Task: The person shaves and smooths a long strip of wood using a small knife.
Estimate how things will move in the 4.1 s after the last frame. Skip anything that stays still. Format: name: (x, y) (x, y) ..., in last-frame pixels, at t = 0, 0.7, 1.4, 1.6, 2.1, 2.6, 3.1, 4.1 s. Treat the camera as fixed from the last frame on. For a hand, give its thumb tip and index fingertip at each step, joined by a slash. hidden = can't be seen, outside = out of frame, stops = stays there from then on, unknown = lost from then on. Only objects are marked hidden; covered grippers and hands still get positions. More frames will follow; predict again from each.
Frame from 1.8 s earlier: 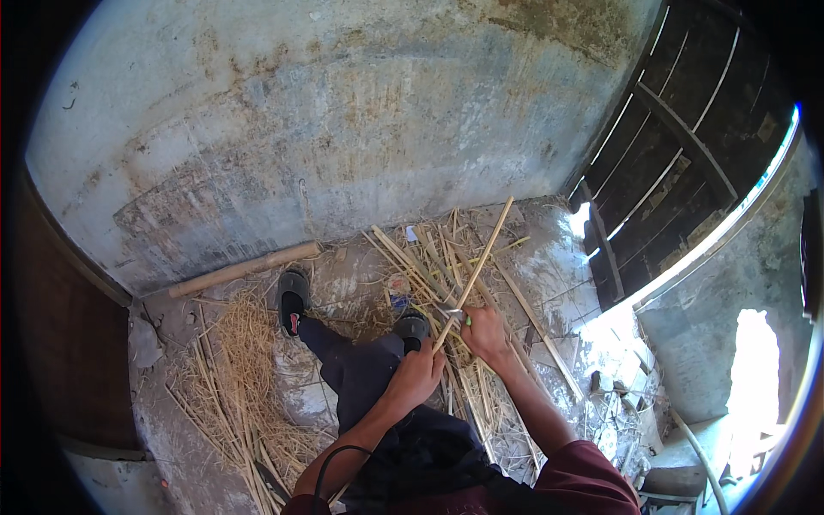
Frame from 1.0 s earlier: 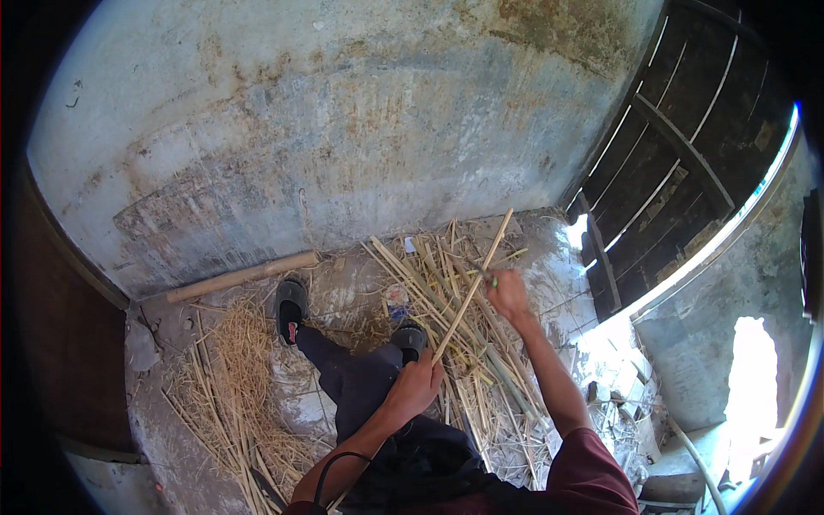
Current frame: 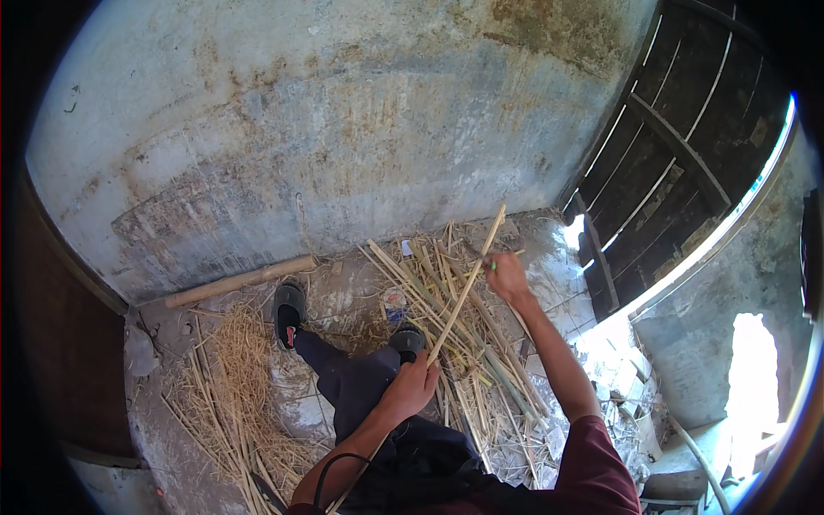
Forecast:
long bamboo strip: (457, 310) (463, 315) (453, 335) (433, 327) (152, 230) (323, 291) (402, 326) (469, 296)
small knife with green handle: (488, 263) (520, 238) (505, 396) (498, 404) (481, 380) (493, 326) (535, 304) (555, 276)
left hand: (437, 365)/(428, 365) (440, 370)/(432, 366) (441, 367)/(438, 380) (420, 355)/(419, 372) (188, 252)/(200, 259) (295, 283)/(313, 283) (400, 337)/(414, 325) (368, 400)/(354, 405)
right hand: (491, 266)/(489, 266) (519, 242)/(522, 239) (496, 401)/(503, 405) (491, 400)/(494, 412) (479, 376)/(476, 390) (490, 319)/(467, 308) (536, 292)/(519, 288) (546, 277)/(552, 263)

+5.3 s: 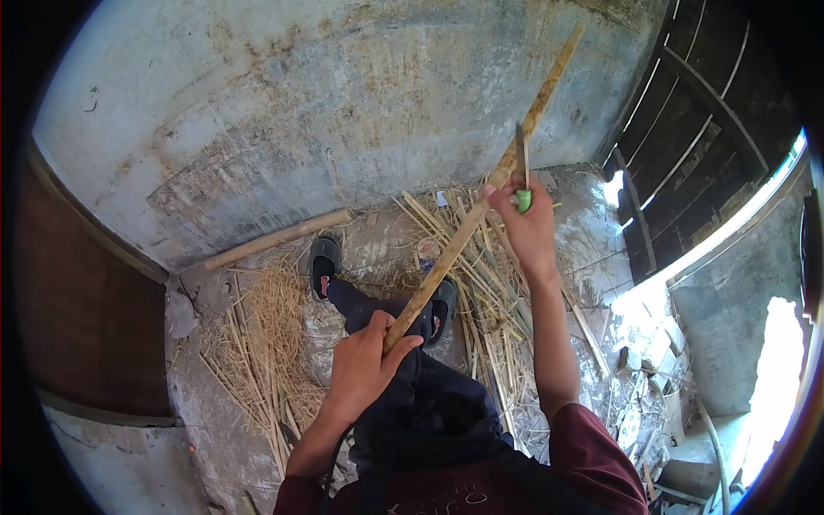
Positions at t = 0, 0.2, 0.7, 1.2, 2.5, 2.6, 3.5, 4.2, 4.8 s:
long bamboo strip: (485, 200) (492, 184) (446, 143) (456, 151) (479, 152) (486, 153) (489, 162) (496, 169) (501, 175)
small knife with green handle: (523, 174) (532, 165) (445, 265) (406, 293) (431, 278) (418, 292) (463, 244) (471, 234) (485, 222)
left hand: (411, 333)/(389, 334) (411, 322)/(399, 328) (387, 298)/(391, 323) (394, 317)/(400, 333) (407, 323)/(399, 333) (408, 324)/(399, 332) (405, 330)/(393, 331) (401, 335)/(387, 333) (399, 339)/(384, 337)
right hand: (482, 197)/(499, 200) (496, 176)/(509, 178) (461, 279)/(462, 263) (426, 313)/(426, 302) (446, 298)/(446, 289) (441, 308)/(438, 299) (469, 261)/(471, 255) (481, 256)/(479, 249) (490, 252)/(487, 243)

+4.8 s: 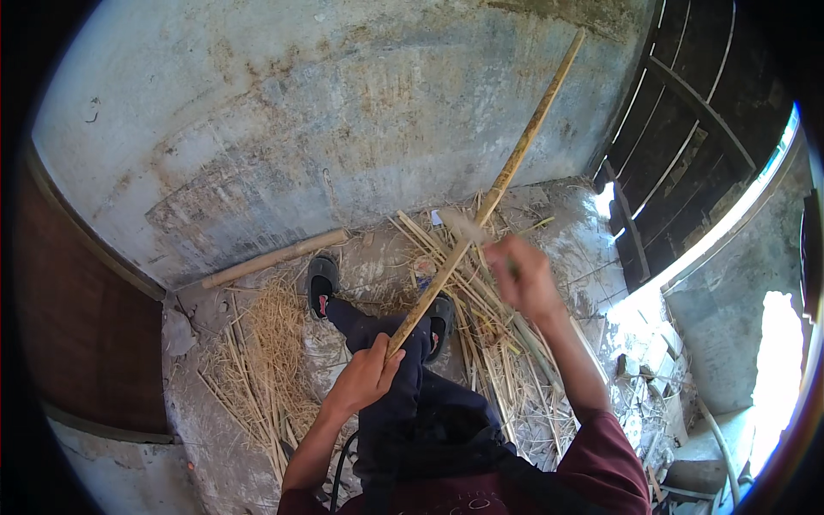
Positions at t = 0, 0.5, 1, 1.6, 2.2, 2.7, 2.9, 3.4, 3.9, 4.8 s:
long bamboo strip: (496, 193) (488, 195) (487, 201) (501, 212) (511, 219) (516, 206) (511, 206) (501, 201) (478, 204) (469, 203)
small knife with green handle: (482, 238) (487, 219) (487, 213) (495, 234) (502, 244) (497, 247) (487, 244) (486, 226) (469, 229) (469, 212)
left hand: (402, 353)/(387, 352) (399, 352)/(384, 352) (399, 351)/(385, 352) (401, 360)/(384, 358) (402, 351)/(389, 338) (418, 352)/(413, 361) (417, 342)/(409, 353) (418, 338)/(406, 351) (405, 333)/(397, 357) (415, 321)/(409, 338)
right hand: (488, 266)/(485, 258) (501, 236)/(501, 230) (501, 234)/(500, 229) (497, 247)/(497, 226) (487, 250)/(473, 245) (495, 250)/(482, 249) (494, 247)/(488, 240) (490, 234)/(493, 217) (464, 237)/(475, 224) (482, 219)/(484, 208)

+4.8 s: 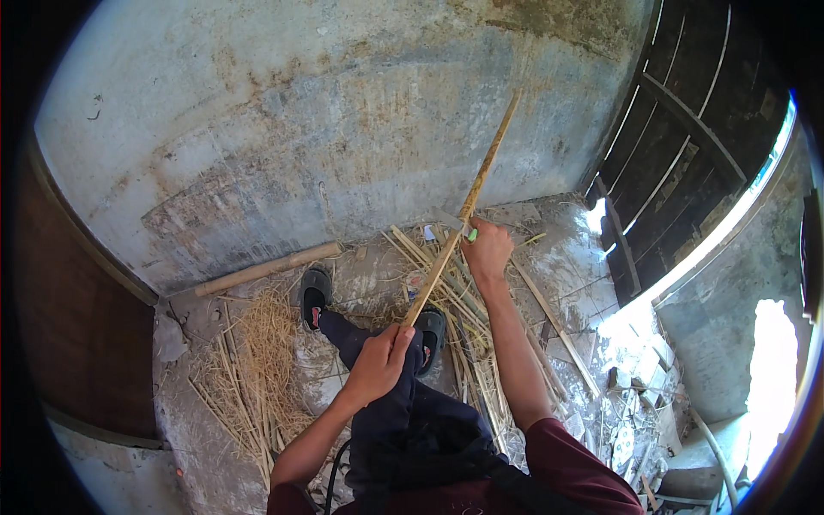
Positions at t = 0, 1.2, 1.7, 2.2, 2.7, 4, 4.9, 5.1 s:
long bamboo strip: (462, 219) (445, 236) (448, 237) (453, 238) (443, 236) (449, 223) (466, 225) (462, 243)
small knife with green handle: (462, 228) (425, 287) (437, 274) (422, 301) (433, 278) (448, 237) (465, 226) (495, 220)
left hand: (408, 333)/(402, 350) (408, 333)/(405, 354) (409, 340)/(405, 355) (413, 338)/(409, 356) (408, 339)/(402, 355) (401, 337)/(393, 348) (408, 338)/(398, 347) (395, 354)/(383, 364)
right hand: (474, 235)/(476, 224) (434, 298)/(433, 287) (439, 281)/(439, 280) (435, 302)/(432, 297) (435, 285)/(432, 278) (457, 250)/(455, 237) (472, 237)/(472, 227) (501, 230)/(502, 226)

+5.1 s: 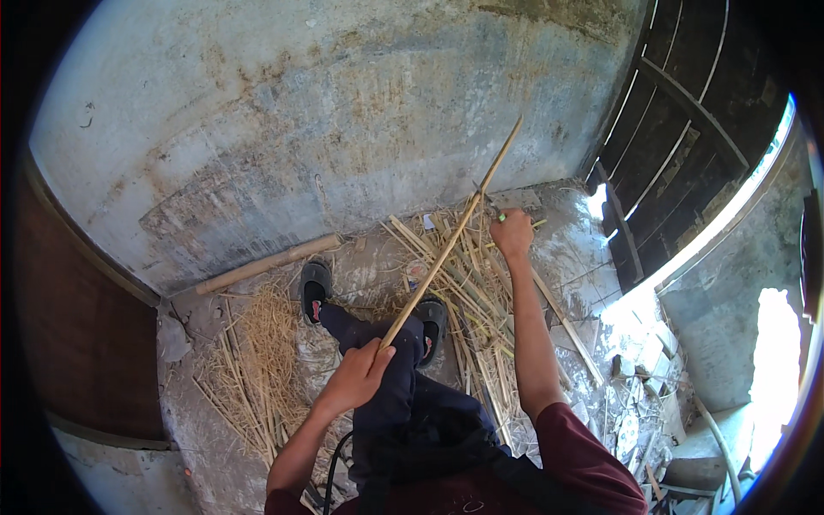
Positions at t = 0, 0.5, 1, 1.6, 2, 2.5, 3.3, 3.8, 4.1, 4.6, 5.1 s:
long bamboo strip: (458, 232) (465, 228) (464, 235) (420, 264) (457, 248) (493, 245) (496, 235) (497, 227) (502, 222) (497, 214) (485, 206)
small knife with green handle: (493, 207) (496, 209) (491, 201) (542, 222) (511, 222) (524, 232) (494, 271) (456, 302) (453, 310) (443, 309) (433, 306)
left hand: (393, 347)/(382, 358) (390, 355)/(380, 362) (389, 360)/(379, 360) (354, 383)/(346, 388) (363, 377)/(354, 389) (364, 376)/(351, 367) (410, 344)/(403, 347) (428, 344)/(419, 350) (432, 341)/(423, 347) (426, 333)/(425, 344) (421, 327)/(420, 320)
right hand: (499, 217)/(501, 213) (494, 218)/(496, 219) (500, 211)/(499, 204) (536, 222)/(541, 226) (496, 218)/(479, 221) (501, 230)/(495, 242) (483, 279)/(471, 260) (461, 302)/(458, 293) (458, 310)/(452, 299) (455, 314)/(447, 299) (448, 312)/(442, 300)

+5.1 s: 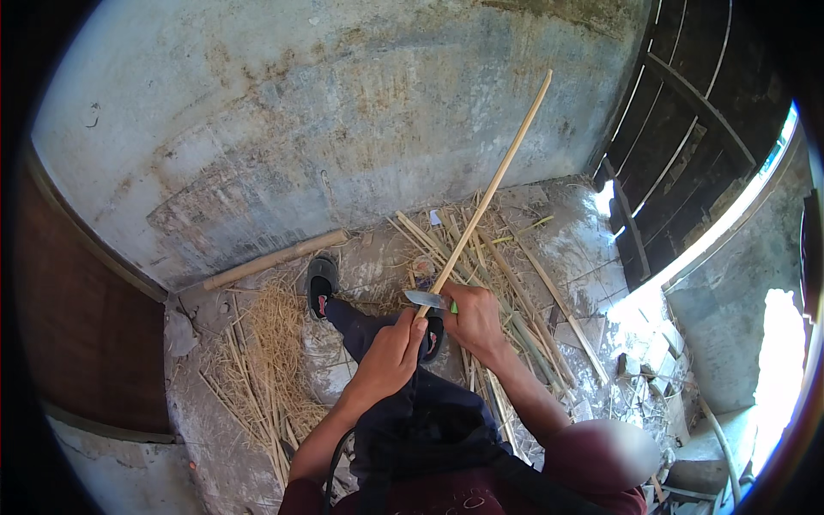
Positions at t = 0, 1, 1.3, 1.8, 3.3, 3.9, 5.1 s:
long bamboo strip: (487, 201) (470, 191) (461, 180) (458, 192) (444, 240) (387, 231) (449, 230)
small knife with green handle: (435, 301) (424, 292) (428, 276) (448, 253) (517, 157) hidden (435, 292)
left hand: (421, 321)/(422, 315) (419, 312)/(409, 308) (414, 307)/(401, 308) (413, 317)/(400, 317) (368, 359)/(359, 354) (337, 349)/(347, 362) (405, 316)/(411, 334)
right hand: (450, 307)/(444, 295) (441, 296)/(438, 283) (443, 277)/(442, 271) (463, 255)/(459, 249) (525, 173)/(523, 168) (526, 381)/(530, 385) (450, 295)/(445, 288)

